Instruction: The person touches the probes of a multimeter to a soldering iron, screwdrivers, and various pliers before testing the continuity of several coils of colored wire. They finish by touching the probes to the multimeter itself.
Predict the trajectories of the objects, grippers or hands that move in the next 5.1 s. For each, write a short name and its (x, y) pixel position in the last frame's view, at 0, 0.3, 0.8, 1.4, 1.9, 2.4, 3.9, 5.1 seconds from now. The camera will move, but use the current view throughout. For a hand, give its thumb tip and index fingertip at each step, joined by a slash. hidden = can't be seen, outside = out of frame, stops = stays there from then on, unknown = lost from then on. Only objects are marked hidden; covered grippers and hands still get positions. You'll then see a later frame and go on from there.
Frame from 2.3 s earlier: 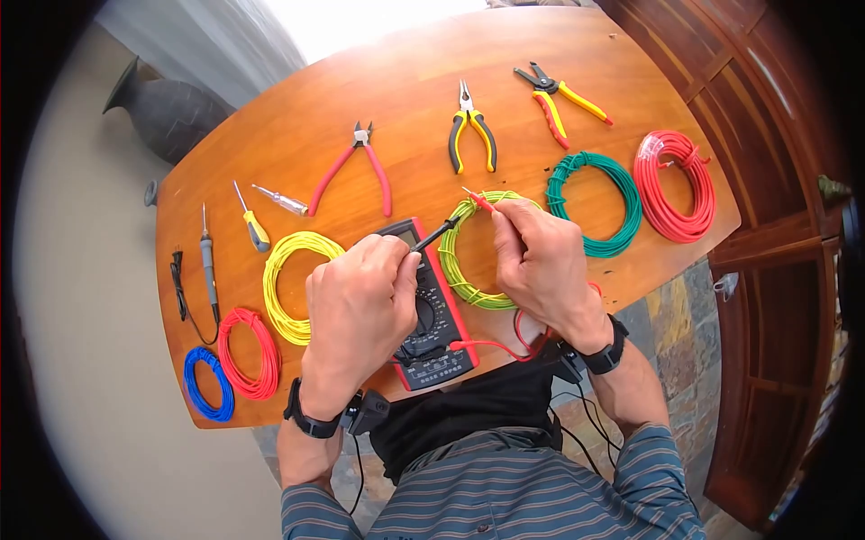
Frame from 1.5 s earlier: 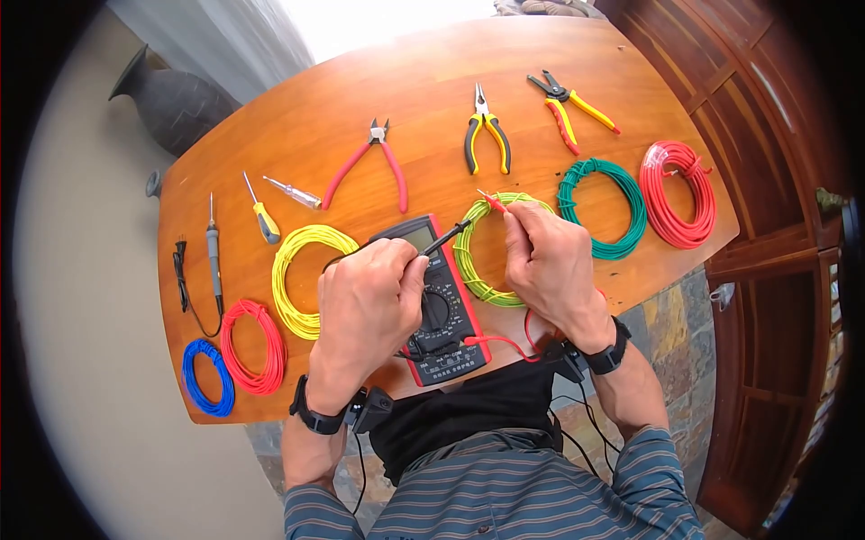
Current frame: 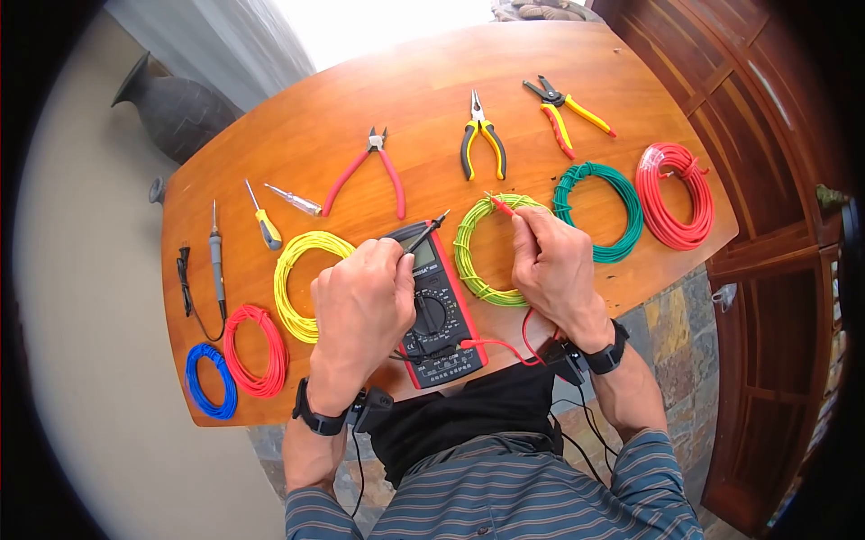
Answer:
black multimeter probe: (423, 235) (449, 242) (446, 236) (429, 230) (430, 232) (429, 240) (409, 264) (403, 288)
red multimeter probe: (503, 207) (508, 205) (504, 206) (508, 209) (503, 212) (510, 207) (430, 240) hidden
left hand: (412, 263)/(398, 266) (433, 267)/(419, 269) (430, 260)/(415, 263) (414, 258)/(399, 263) (412, 260)/(399, 265) (409, 269)/(396, 272) (389, 293)/(378, 289) (388, 310)/(378, 307)
right hand: (516, 222)/(516, 216) (520, 220)/(519, 212) (517, 221)/(517, 215) (517, 222)/(522, 225) (517, 224)/(523, 231) (522, 221)/(523, 222) (448, 262)/(447, 251) unknown

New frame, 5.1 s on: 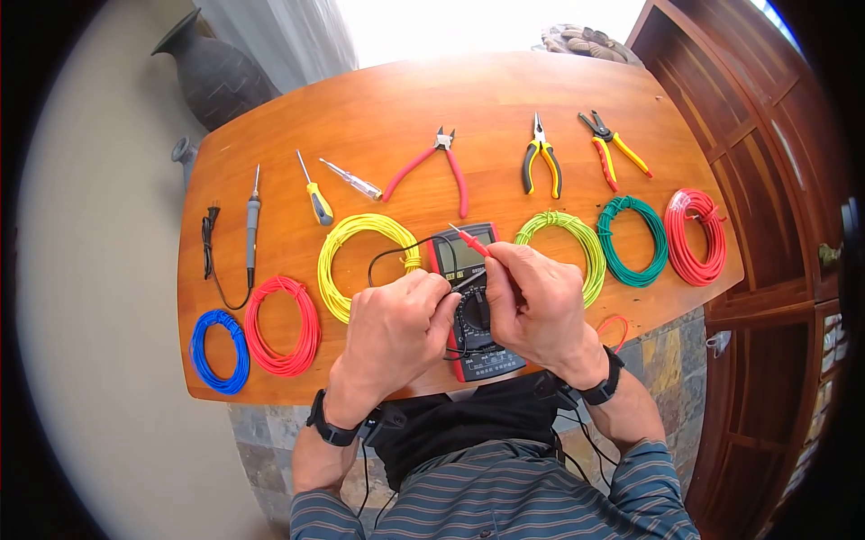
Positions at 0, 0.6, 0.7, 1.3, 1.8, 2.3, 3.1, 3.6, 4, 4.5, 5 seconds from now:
black multimeter probe: (468, 281) (472, 295) (473, 298) (471, 299) (455, 279) (398, 261) (330, 272) (120, 321) (239, 303) (282, 255) (231, 191)
red multimeter probe: hidden (492, 229) (496, 222) (504, 223) (545, 197) (492, 229) (417, 257) (435, 177) (408, 174) (381, 197) (306, 162)
left hand: (450, 300)/(440, 295) (457, 316)/(441, 315) (451, 320)/(439, 317) (447, 323)/(438, 319) (433, 305)/(427, 301) (379, 286)/(370, 289) (311, 303)/(307, 306) (135, 363)/(139, 363) (208, 347)/(204, 346) (266, 280)/(262, 283) (212, 205)/(215, 212)

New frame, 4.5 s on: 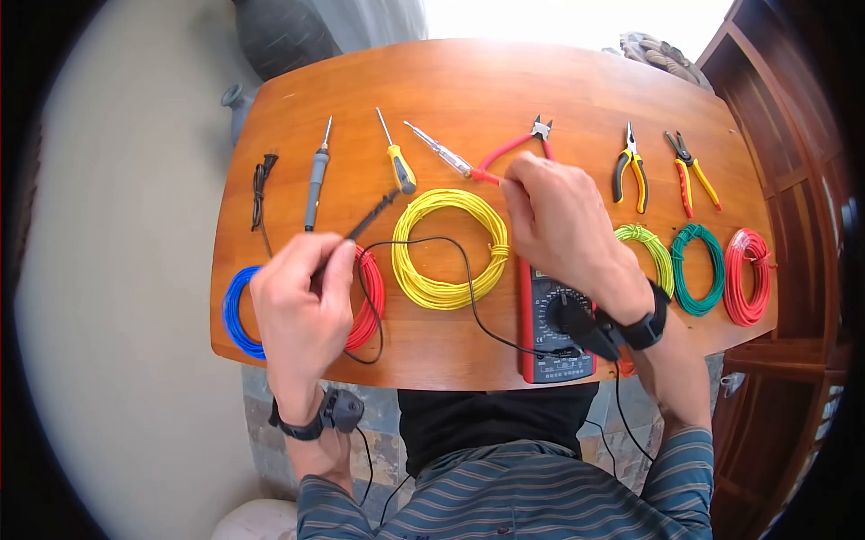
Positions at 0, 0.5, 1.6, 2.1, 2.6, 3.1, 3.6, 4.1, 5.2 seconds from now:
black multimeter probe: (368, 220) (299, 139) (387, 137) (418, 131) (484, 140) (520, 128) (581, 133) (665, 155) (721, 203)
red multimeter probe: (487, 177) (397, 122) (516, 88) (638, 133) (609, 132) (561, 131) (700, 155) (698, 168) (791, 236)
left hand: (343, 246)/(338, 249) (274, 152)/(276, 160) (364, 146)/(359, 150) (389, 144)/(383, 146) (453, 139)/(447, 141) (500, 130)/(489, 137) (552, 136)/(542, 133) (649, 150)/(634, 147) (708, 198)/(696, 192)
right hand: (511, 186)/(519, 186) (426, 118)/(430, 126) (546, 89)/(544, 93) (651, 133)/(651, 138) (629, 136)/(628, 140) (584, 135)/(581, 136) (711, 163)/(706, 165) (704, 178)/(701, 177) (795, 243)/(785, 254)

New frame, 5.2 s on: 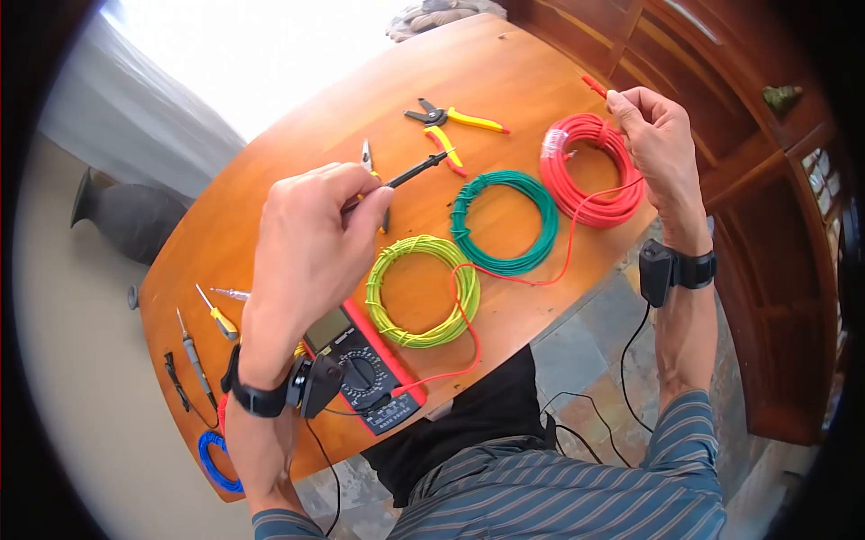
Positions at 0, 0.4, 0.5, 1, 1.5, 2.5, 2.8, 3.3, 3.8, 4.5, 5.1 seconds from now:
black multimeter probe: (412, 173) (541, 182) (562, 171) (569, 156) (530, 132) (448, 209) (446, 207) (444, 210) (386, 218) (353, 279) (334, 292)
red multimeter probe: (596, 88) (620, 142) (626, 139) (634, 138) (632, 142) (513, 184) (505, 188) (504, 181) (486, 201) (390, 264) (386, 273)
left hand: (380, 193)/(366, 198) (507, 194)/(489, 195) (535, 179)/(518, 177) (547, 167)/(532, 168) (512, 144)/(497, 145) (425, 219)/(411, 225) (420, 217)/(405, 221) (414, 220)/(404, 220) (356, 237)/(346, 240) (330, 297)/(319, 300) (313, 311)/(304, 315)
right hand: (608, 92)/(605, 114) (632, 145)/(627, 161) (635, 142)/(630, 159) (641, 140)/(637, 162) (639, 145)/(635, 164) (528, 187)/(537, 200) (518, 189)/(528, 198) (516, 185)/(528, 198) (502, 205)/(511, 210) (408, 267)/(424, 267) (402, 274)/(419, 275)

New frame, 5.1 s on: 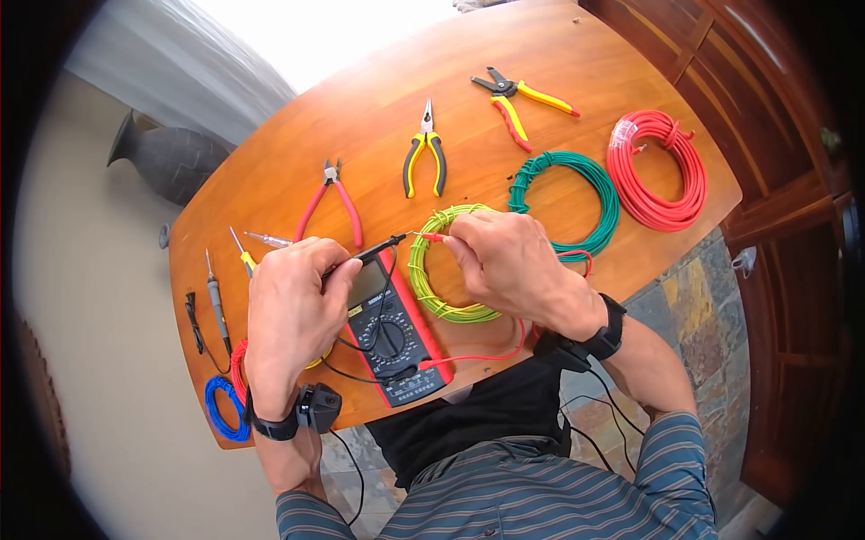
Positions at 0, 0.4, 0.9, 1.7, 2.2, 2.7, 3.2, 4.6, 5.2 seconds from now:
black multimeter probe: (377, 250) (373, 257) (375, 265) (378, 285) (368, 291) (357, 301) (345, 316) (352, 328) (350, 335)
red multimeter probe: (435, 238) (451, 205) (447, 213) (438, 225) (436, 203) (419, 249) (420, 285) (423, 272) (399, 308)
left hand: (351, 266)/(340, 270) (347, 273)/(337, 274) (348, 279)/(337, 280) (353, 306)/(341, 308) (340, 312)/(330, 310) (332, 321)/(321, 319) (319, 337)/(310, 336) (333, 355)/(325, 355) (339, 357)/(328, 357)
right hand: (452, 242)/(470, 245) (470, 212)/(479, 215) (465, 220)/(479, 227) (456, 233)/(466, 235) (453, 215)/(468, 224) (444, 260)/(451, 257) (434, 295)/(433, 288) (435, 302)/(446, 299) (413, 326)/(423, 326)

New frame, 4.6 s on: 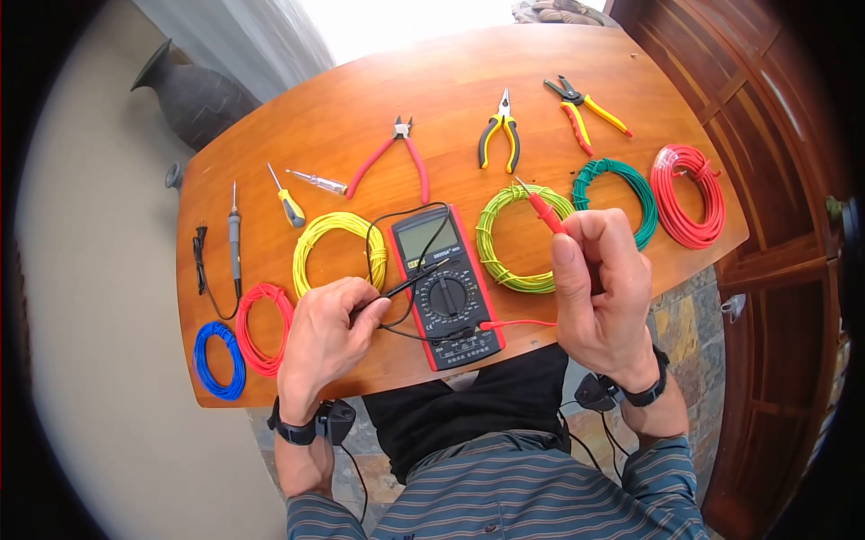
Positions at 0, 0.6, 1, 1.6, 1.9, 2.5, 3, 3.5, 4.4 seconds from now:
black multimeter probe: (408, 281) (401, 289) (401, 289) (399, 293) (378, 294) (212, 274) (218, 218) stops
red multimeter probe: (547, 215) (519, 244) (493, 263) (450, 251) (417, 205) (286, 196) (285, 179) (290, 176) (241, 188)
left hand: (382, 307)/(371, 307) (383, 312)/(371, 310) (381, 312)/(374, 312) (383, 313)/(374, 313) (362, 319)/(354, 317) (197, 296)/(196, 295) (202, 232)/(206, 237) (204, 231)/(205, 236) (201, 238)/(204, 242)
right hand: (552, 244)/(564, 242) (528, 264)/(541, 263) (505, 284)/(515, 279) (469, 270)/(472, 257) (436, 232)/(439, 223) (301, 190)/(304, 191) (294, 170)/(299, 172) (302, 166)/(309, 169) (253, 176)/(262, 178)

